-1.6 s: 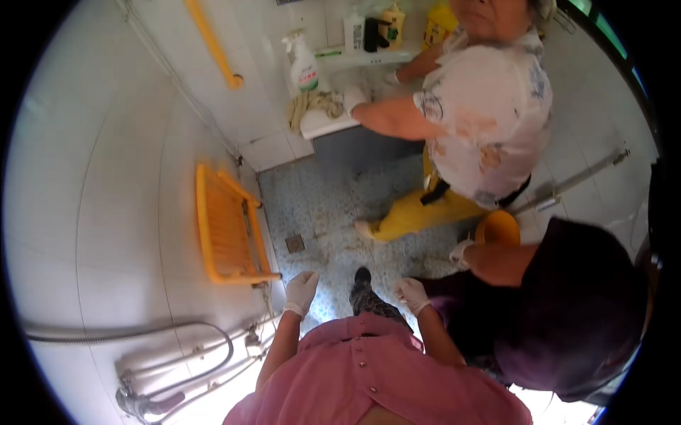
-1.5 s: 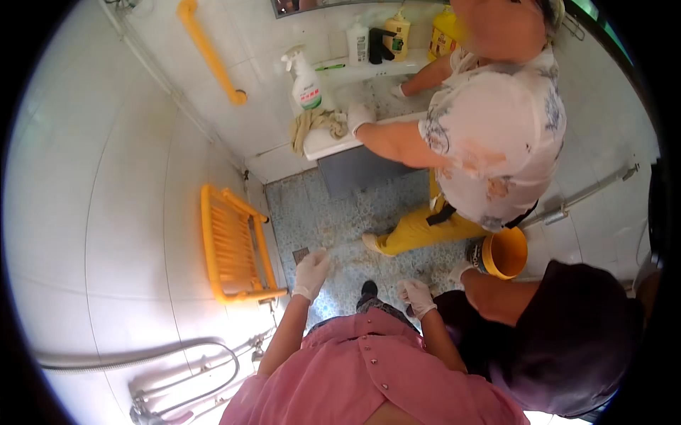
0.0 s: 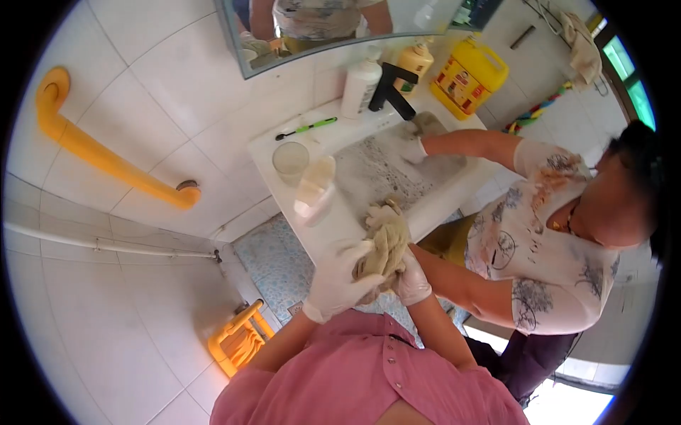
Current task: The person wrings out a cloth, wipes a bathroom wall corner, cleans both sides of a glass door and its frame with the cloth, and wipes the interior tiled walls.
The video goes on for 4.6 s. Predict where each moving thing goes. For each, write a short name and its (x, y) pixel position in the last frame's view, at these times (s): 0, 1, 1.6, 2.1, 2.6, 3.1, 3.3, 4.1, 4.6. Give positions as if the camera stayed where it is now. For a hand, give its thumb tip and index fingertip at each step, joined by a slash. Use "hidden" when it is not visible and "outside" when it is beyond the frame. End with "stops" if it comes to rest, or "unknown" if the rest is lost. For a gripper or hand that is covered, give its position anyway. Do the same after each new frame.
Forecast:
beige cleaning cloth with a teal and pink stripe: (385, 249) (347, 254) (308, 173) (329, 155) (356, 235) (340, 252) (343, 251) (404, 282) (406, 283)
white spray bottle: (315, 191) (317, 200) (309, 204) (316, 195) (313, 180) (301, 190) (305, 193) (311, 194) (311, 194)
left hand: (372, 277)/(366, 247) (330, 212)/(302, 182) (328, 191)/(314, 161) (326, 198)/(316, 172) (330, 185)/(318, 164) (329, 204)/(314, 176) (324, 214)/(306, 186) (399, 301)/(387, 245) (399, 301)/(396, 279)
right hand: (398, 241)/(379, 233) (358, 257)/(357, 235) (323, 200)/(331, 156) (334, 152)/(338, 137) (356, 254)/(364, 228) (350, 271)/(345, 247) (354, 265)/(348, 248) (406, 286)/(401, 261) (404, 298)/(422, 269)

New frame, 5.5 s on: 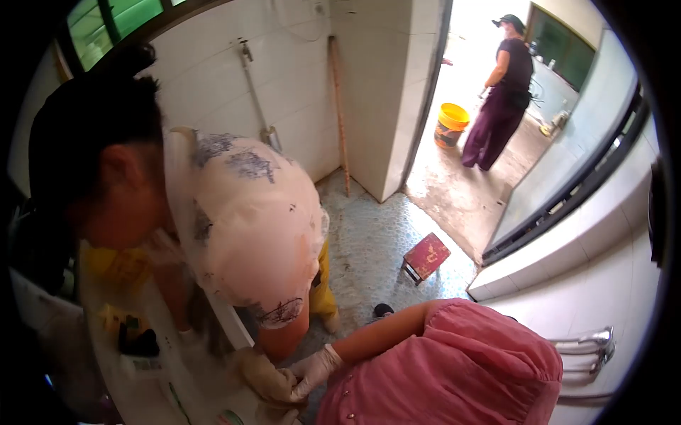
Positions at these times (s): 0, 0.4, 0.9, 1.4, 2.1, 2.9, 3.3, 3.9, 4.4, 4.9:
beige cleaning cloth with a teal and pink stripe: (267, 379) (282, 378) (300, 364) (306, 371) (296, 408) outside (264, 402) (275, 389) (272, 395) (272, 395)
left hand: (301, 403)/(287, 389) (303, 394)/(283, 383) (289, 392)/(281, 381) (294, 392)/(282, 381) (267, 422)/(263, 418) outside (265, 414)/(248, 413) (256, 391)/(252, 396) (264, 388)/(251, 399) (292, 359)/(275, 375)
right hand: (289, 394)/(283, 398) (311, 386)/(311, 386) (321, 372)/(305, 374) (320, 368)/(309, 368) (292, 399)/(286, 394) (240, 408)/(228, 406) (292, 386)/(292, 381) (383, 311)/(390, 310) (459, 304)/(460, 310) (473, 287)/(472, 294)

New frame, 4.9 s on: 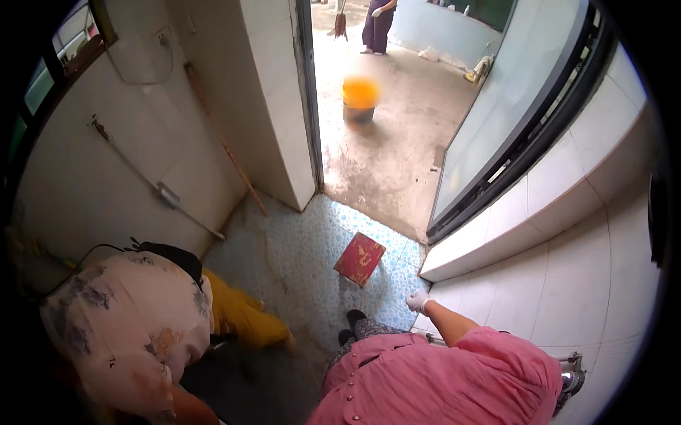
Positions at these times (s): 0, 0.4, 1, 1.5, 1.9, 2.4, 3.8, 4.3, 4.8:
beige cleaning cloth with a teal and pink stripe: outside outside outside outside outside outside outside (279, 388) (379, 274)
left hand: (235, 418)/outside (231, 410)/(222, 424) (233, 424)/outside outside outside outside outside (284, 391)/(273, 387) (386, 291)/(390, 281)
right hand: (405, 299)/(407, 305) (406, 318)/(410, 322) (415, 320)/(416, 326) (400, 314)/(400, 320) (390, 316)/(390, 320) (395, 314)/(400, 317) (385, 320)/(383, 315) (353, 317)/(353, 318) (377, 307)/(379, 260)

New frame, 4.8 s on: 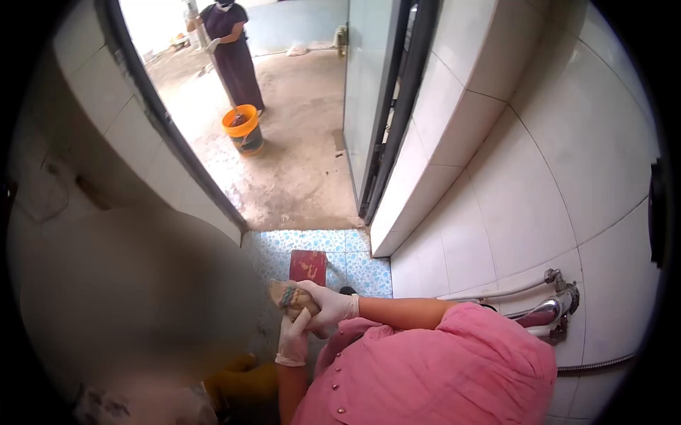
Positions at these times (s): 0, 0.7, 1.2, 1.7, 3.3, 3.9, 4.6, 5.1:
beige cleaning cloth with a teal and pink stripe: (292, 299) (507, 43) (441, 157) (439, 147) (448, 188) (619, 101) outside hidden
left hand: (305, 311)/(308, 298) (324, 226)/(326, 224) (321, 228)/(324, 227) (331, 230)/(335, 231) (338, 241)/(337, 233) (332, 228)/(338, 231) unknown
right hand: (306, 328)/(286, 286) (487, 38)/(503, 35) (429, 159)/(446, 145) (427, 148)/(448, 143) (451, 182)/(459, 185) (590, 74)/(600, 61) unknown

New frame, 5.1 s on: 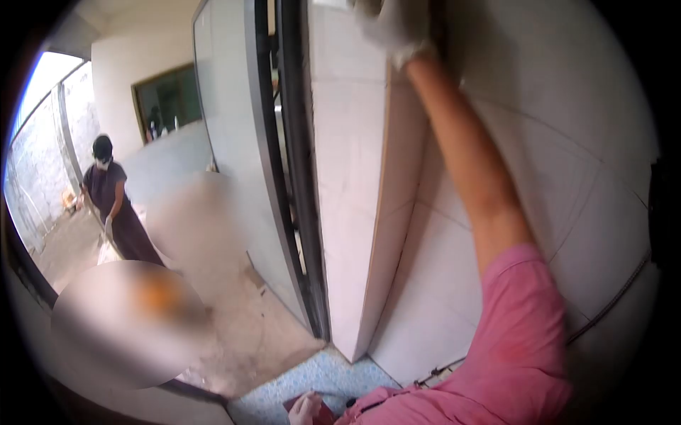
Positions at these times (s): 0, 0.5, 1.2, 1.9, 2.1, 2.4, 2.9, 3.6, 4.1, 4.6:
beige cleaning cloth with a teal and pink stripe: (399, 13) (372, 217) (344, 336) (331, 311) (354, 346) (346, 347) (332, 340) (273, 262) (260, 268) (216, 236)

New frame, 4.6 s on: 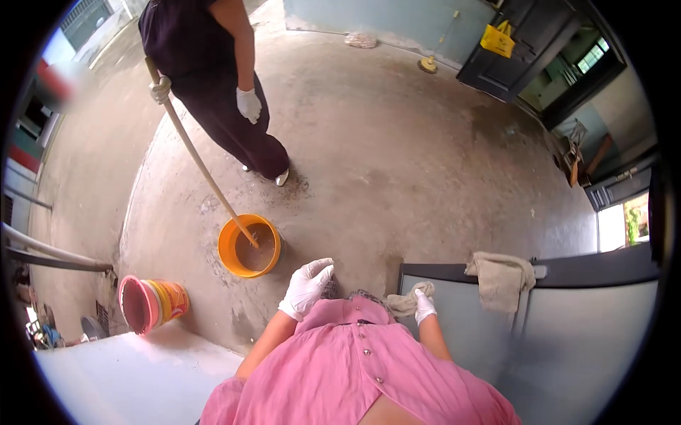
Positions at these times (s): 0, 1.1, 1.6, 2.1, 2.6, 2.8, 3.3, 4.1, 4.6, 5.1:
beige cleaning cloth with a teal and pink stripe: (408, 301) hidden (273, 172) (312, 178) (447, 173) (442, 184) (430, 183) (418, 171) (430, 161) (420, 157)
left hand: (332, 269)/(331, 262) (272, 218)/(276, 223) (327, 198)/(326, 202) (387, 168)/(385, 176) (430, 156)/(442, 184) (439, 174)/(443, 192) (430, 171)/(433, 189) (417, 159)/(419, 178) (432, 154)/(425, 163) (431, 142)/(430, 157)
right hand: (416, 289)/(420, 287) (299, 148)/(299, 150) (282, 176)/(279, 183) (321, 172)/(314, 179) (443, 155)/(444, 172) (376, 148)/(374, 152) (344, 84)/(342, 85) (380, 118)/(381, 141) (410, 119)/(408, 128) (417, 144)/(416, 166)

